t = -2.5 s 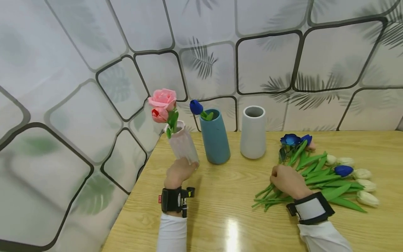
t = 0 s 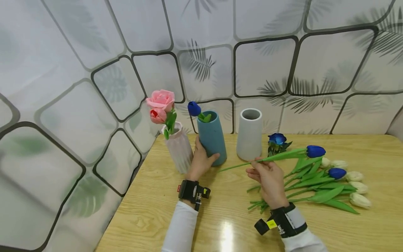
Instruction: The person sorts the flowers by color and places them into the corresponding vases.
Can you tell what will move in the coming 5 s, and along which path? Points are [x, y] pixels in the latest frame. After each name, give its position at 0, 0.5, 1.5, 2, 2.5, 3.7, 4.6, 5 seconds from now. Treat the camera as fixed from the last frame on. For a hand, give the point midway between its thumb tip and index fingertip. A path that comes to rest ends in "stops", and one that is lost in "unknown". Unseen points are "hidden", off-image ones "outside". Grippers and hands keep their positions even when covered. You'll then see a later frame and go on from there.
blue tulip: [289, 155] [290, 171] [250, 137] [235, 107] [214, 112] stops
right hand: [253, 159] [247, 154] [225, 124] [219, 113] [222, 119] [227, 156] [268, 181] [264, 186]

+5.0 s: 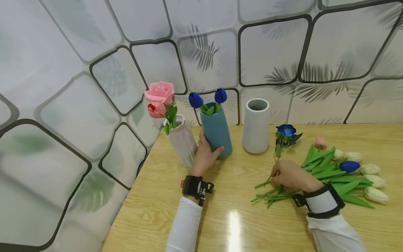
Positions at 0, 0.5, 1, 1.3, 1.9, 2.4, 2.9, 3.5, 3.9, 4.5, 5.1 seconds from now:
pale pink tulip: [309, 157] [309, 156] [306, 155] [303, 154] [303, 154] [292, 146] [293, 149] [287, 145] [300, 147] [309, 153] [259, 181]
right hand: [270, 181] [265, 178] [261, 167] [260, 157] [276, 156] [269, 156] [279, 156] [279, 148] [271, 148] [254, 159] [221, 149]

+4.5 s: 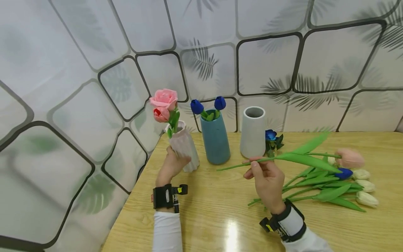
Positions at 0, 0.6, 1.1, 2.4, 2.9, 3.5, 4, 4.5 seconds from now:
pale pink tulip: [302, 156] [257, 182] [230, 165] [190, 127] [197, 112] [188, 122] stops
left hand: [183, 151] [179, 145] [179, 146] [180, 144] [180, 144] [179, 145] [186, 163] [194, 168]
right hand: [251, 162] [221, 151] [200, 143] [180, 130] [180, 128] [193, 155] [216, 175] [253, 183]

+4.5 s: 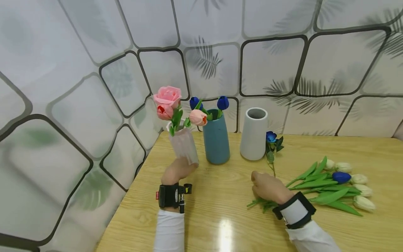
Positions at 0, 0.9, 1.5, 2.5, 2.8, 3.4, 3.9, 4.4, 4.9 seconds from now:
blue tulip: [320, 183] [325, 183] [327, 180] [318, 168] [315, 169] [318, 160] [333, 144] [345, 152] [321, 182]
left hand: [194, 167] [207, 164] [210, 165] [210, 165] [218, 170] [231, 164] [213, 157] [211, 142] [211, 140]
right hand: [253, 184] [278, 192] [278, 183] [287, 160] [282, 160] [281, 157] [283, 153] [279, 152] [267, 144]

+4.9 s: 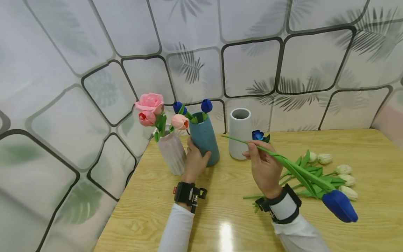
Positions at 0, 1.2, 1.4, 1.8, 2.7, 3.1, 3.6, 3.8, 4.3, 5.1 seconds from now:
blue tulip: [300, 174] [254, 132] [245, 129] [229, 124] [205, 117] [198, 115] stops
right hand: [248, 142] [214, 117] [208, 119] [203, 118] [204, 130] [209, 125] [223, 145] [232, 154] [252, 169] [267, 178]

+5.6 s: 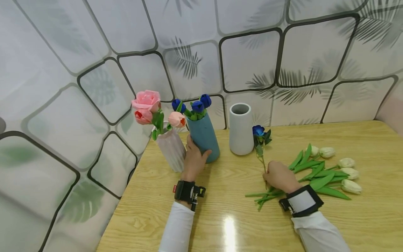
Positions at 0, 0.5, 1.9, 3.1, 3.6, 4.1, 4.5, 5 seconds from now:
blue rose: [260, 140] [263, 142] [287, 138] [306, 145] [253, 126] [219, 106] [197, 93] [205, 119]
right hand: [267, 177] [266, 177] [266, 147] [245, 135] [214, 115] unknown

